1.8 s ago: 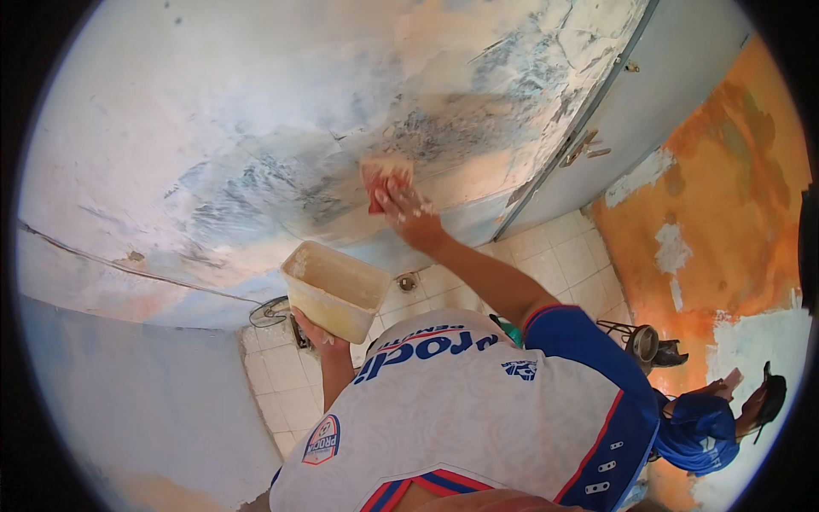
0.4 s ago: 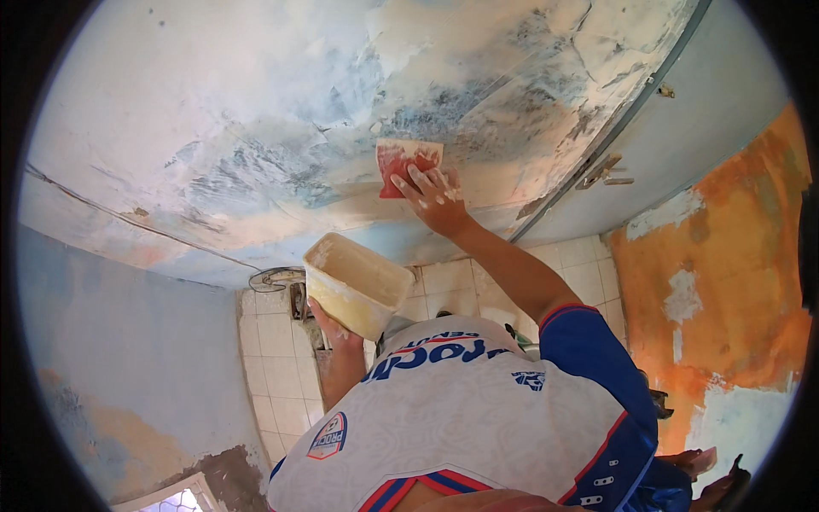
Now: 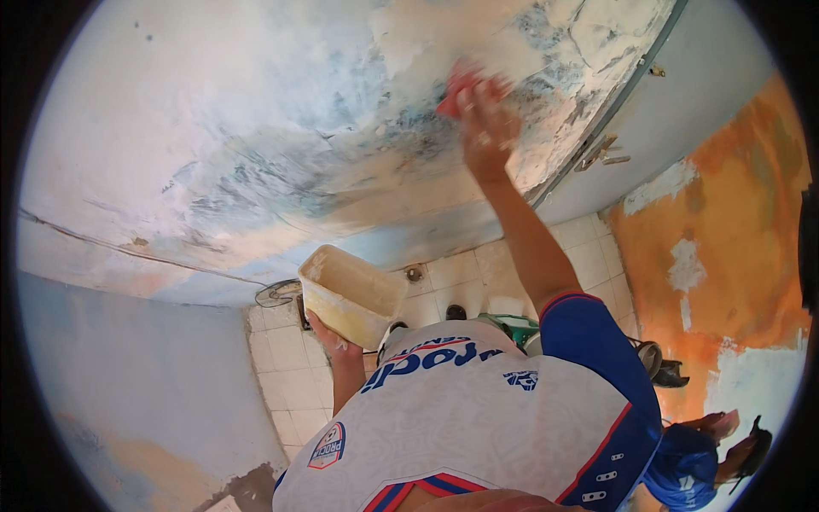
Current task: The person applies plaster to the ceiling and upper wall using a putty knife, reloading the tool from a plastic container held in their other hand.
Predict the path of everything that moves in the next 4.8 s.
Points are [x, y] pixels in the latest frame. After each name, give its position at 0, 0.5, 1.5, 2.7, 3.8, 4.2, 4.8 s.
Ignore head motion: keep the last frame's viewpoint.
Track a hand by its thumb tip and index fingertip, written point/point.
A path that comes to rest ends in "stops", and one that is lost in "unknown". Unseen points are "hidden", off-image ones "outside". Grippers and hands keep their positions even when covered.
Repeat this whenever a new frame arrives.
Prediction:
red plastic putty knife: [471, 87] [543, 81] [407, 169] [394, 175] [447, 105] [547, 131] [495, 160]
yellowish plastic plaster container: [352, 297] [318, 294] [300, 287] [301, 282] [299, 285] [308, 281] [308, 285]
left hand: [307, 315]/[323, 290] [272, 303]/[295, 280] [256, 291]/[279, 273] [259, 282]/[281, 267] [258, 291]/[280, 269] [265, 282]/[290, 265] [267, 286]/[291, 268]
right hand: [469, 114]/[465, 91] [536, 117]/[538, 99] [413, 196]/[413, 184] [396, 203]/[396, 191] [442, 137]/[454, 124] [527, 141]/[537, 128] [489, 179]/[493, 172]

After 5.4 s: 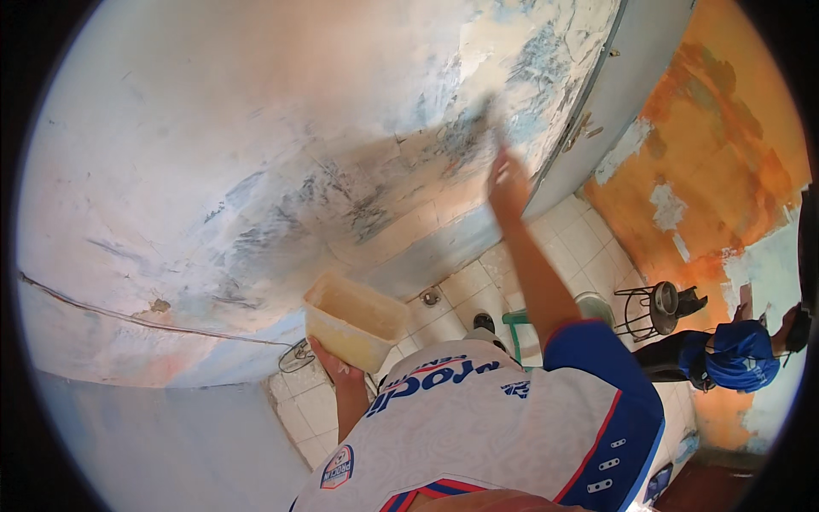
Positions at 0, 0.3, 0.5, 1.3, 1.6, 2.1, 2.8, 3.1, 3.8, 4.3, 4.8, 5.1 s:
red plastic putty knife: [499, 133] [475, 104] [413, 188] [548, 130] [530, 101] [588, 113] [556, 125] [527, 113] [379, 346] [274, 416] [272, 419] [284, 422]
yellowish plastic plaster container: [353, 323] [354, 322] [361, 315] [360, 320] [367, 316] [403, 288] [436, 284] [437, 289] [325, 354] [297, 391] [294, 393] [301, 394]
left hand: [310, 340]/[328, 316] [311, 337]/[327, 312] [316, 329]/[334, 306] [319, 337]/[334, 312] [327, 336]/[342, 311] [368, 307]/[374, 282] [398, 307]/[405, 281] [396, 312]/[403, 286] [286, 372]/[291, 336] [270, 398]/[280, 368] [257, 427]/[256, 394] [257, 422]/[257, 389]
right hand: [499, 157]/[500, 153] [468, 136]/[476, 122] [425, 215]/[424, 203] [546, 148]/[550, 138] [513, 122]/[517, 120] [585, 121]/[586, 119] [559, 143]/[559, 137] [521, 140]/[524, 129] [417, 334]/[402, 320] [306, 410]/[273, 408] [303, 414]/[270, 411] [316, 415]/[287, 411]

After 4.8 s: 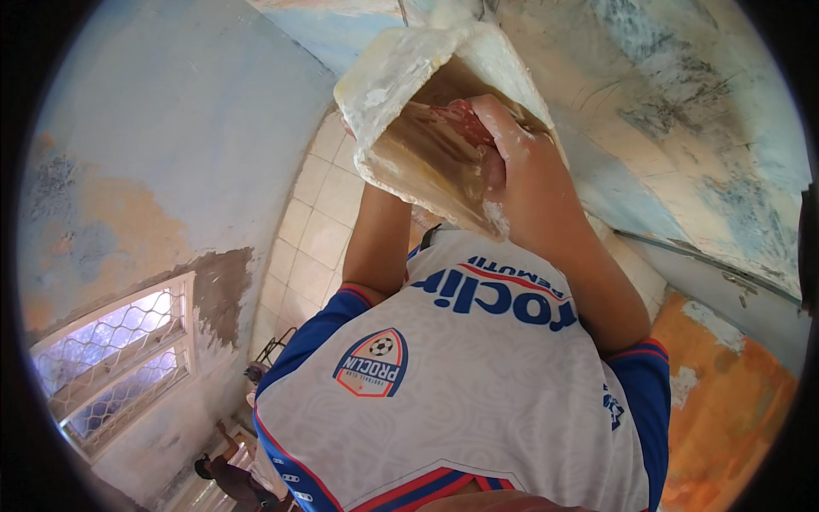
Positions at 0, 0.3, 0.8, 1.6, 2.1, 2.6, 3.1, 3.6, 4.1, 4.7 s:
red plastic putty knife: [450, 122] [455, 139] [510, 165] [597, 148] [588, 161] [579, 177] [588, 186] [614, 190] [641, 226] hidden
yellowish plastic plaster container: [435, 122] [441, 130] [478, 126] [515, 135] [520, 100] [508, 111] [517, 126] [518, 143] [512, 167] [178, 229]
left hand: [355, 108]/[393, 82] [364, 105]/[402, 79] [399, 83]/[439, 63] [456, 80]/[493, 74] [461, 45]/[495, 46] [464, 61]/[485, 58] [470, 83]/[493, 78] [454, 105]/[485, 91] [436, 125]/[484, 114] [125, 201]/[157, 169]
right hand: [490, 159]/[471, 114] [500, 177]/[480, 136] [543, 193]/[539, 146] [620, 171]/[627, 129] [600, 189]/[608, 158] [583, 202]/[594, 172] [602, 208]/[604, 181] [627, 224]/[635, 185] [652, 280]/[670, 221] unknown

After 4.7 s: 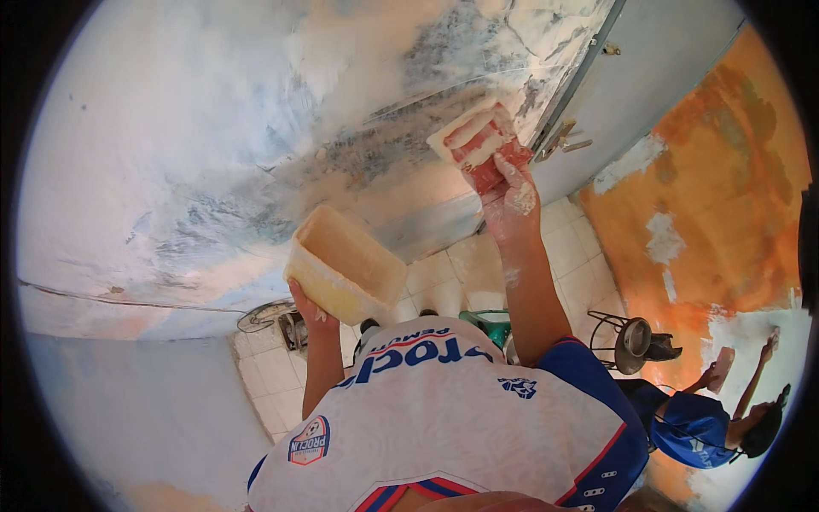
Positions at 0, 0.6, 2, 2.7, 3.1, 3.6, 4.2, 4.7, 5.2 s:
red plastic putty knife: [481, 145] [517, 96] [468, 103] [456, 112] [483, 99] [495, 92] [496, 84] [547, 74] [570, 82]
yellowish plastic plaster container: [344, 265] [328, 266] [392, 220] [388, 224] [389, 227] [396, 226] [398, 229] [396, 231] [373, 238]
left hand: [288, 281]/[307, 254] [284, 280]/[299, 259] [357, 226]/[368, 211] [353, 231]/[363, 217] [354, 234]/[364, 218] [359, 232]/[369, 217] [362, 236]/[371, 221] [360, 240]/[367, 224] [335, 249]/[345, 231]
right hand: [500, 155]/[501, 131] [498, 109]/[505, 98] [460, 124]/[473, 106] [460, 145]/[461, 129] [471, 121]/[482, 104] [481, 117]/[488, 109] [482, 110]/[490, 98] [536, 85]/[541, 79] [565, 87]/[563, 83]

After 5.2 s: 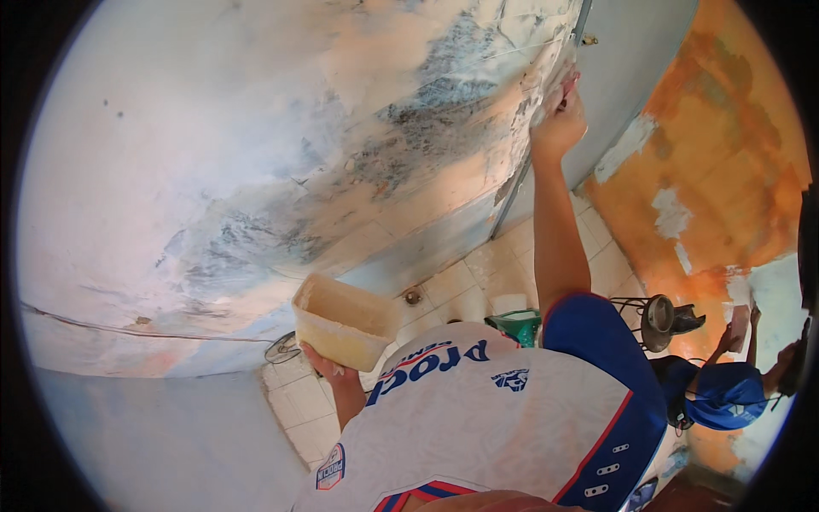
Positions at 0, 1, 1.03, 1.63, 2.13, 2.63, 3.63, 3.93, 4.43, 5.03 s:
red plastic putty knife: [564, 77] [320, 180] [318, 188] [342, 188] [375, 110] [386, 46] [410, 156] [541, 118] [479, 197] [494, 148]
yellowish plastic plaster container: [346, 323] [311, 352] [311, 351] [321, 340] [318, 351] [315, 361] [334, 341] [358, 324] [393, 314] [377, 311]
left hand: [301, 344]/[315, 316] [273, 370]/[286, 343] [273, 369]/[286, 342] [281, 365]/[293, 337] unknown
right hand: [558, 87]/[554, 80] [331, 214]/[321, 195] [338, 215]/[329, 197] [360, 209]/[348, 194] [391, 139]/[376, 123] [406, 92]/[384, 72] [416, 184]/[416, 169] [529, 133]/[532, 126] [474, 182]/[477, 170] [494, 161]/[497, 152]

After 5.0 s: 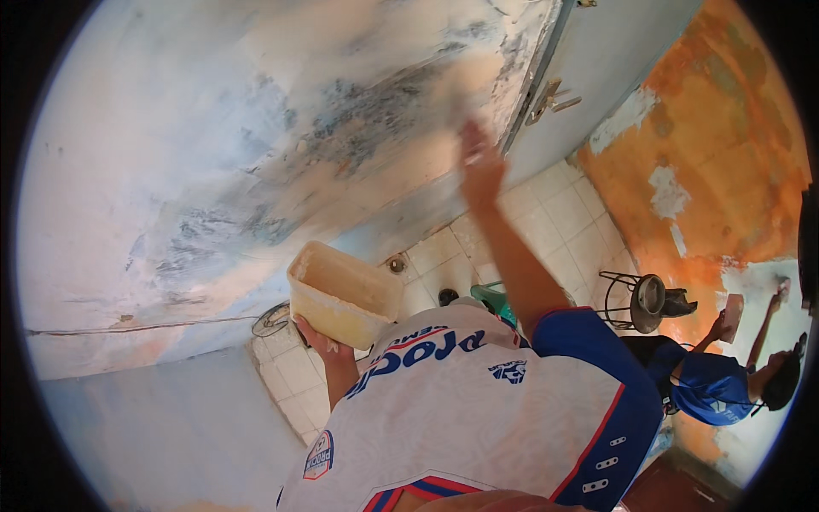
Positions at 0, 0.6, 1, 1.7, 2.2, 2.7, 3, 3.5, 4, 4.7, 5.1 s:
red plastic putty knife: [466, 122] [447, 126] [318, 175] [328, 200] [311, 203] [337, 172] [472, 127] [366, 167] [304, 196] [335, 176] [367, 117]
yellowish plastic plaster container: [344, 294] [286, 310] [269, 319] [259, 326] [256, 327] [262, 319] [261, 319] hidden hidden [262, 319] [260, 320]
left hand: [295, 317]/[311, 290] [247, 331]/[259, 304] [230, 334]/[246, 309] [223, 341]/[236, 317] [221, 341]/[236, 316] [223, 332]/[240, 308] [222, 332]/[240, 308] unknown
right hand: [465, 136]/[470, 127] [447, 148]/[454, 147] [329, 200]/[328, 184] [340, 214]/[342, 205] [321, 224]/[323, 209] [332, 197]/[337, 187] [458, 140]/[465, 142] [372, 181]/[376, 178] [315, 210]/[316, 200] [346, 192]/[349, 185] [360, 151]/[367, 140]

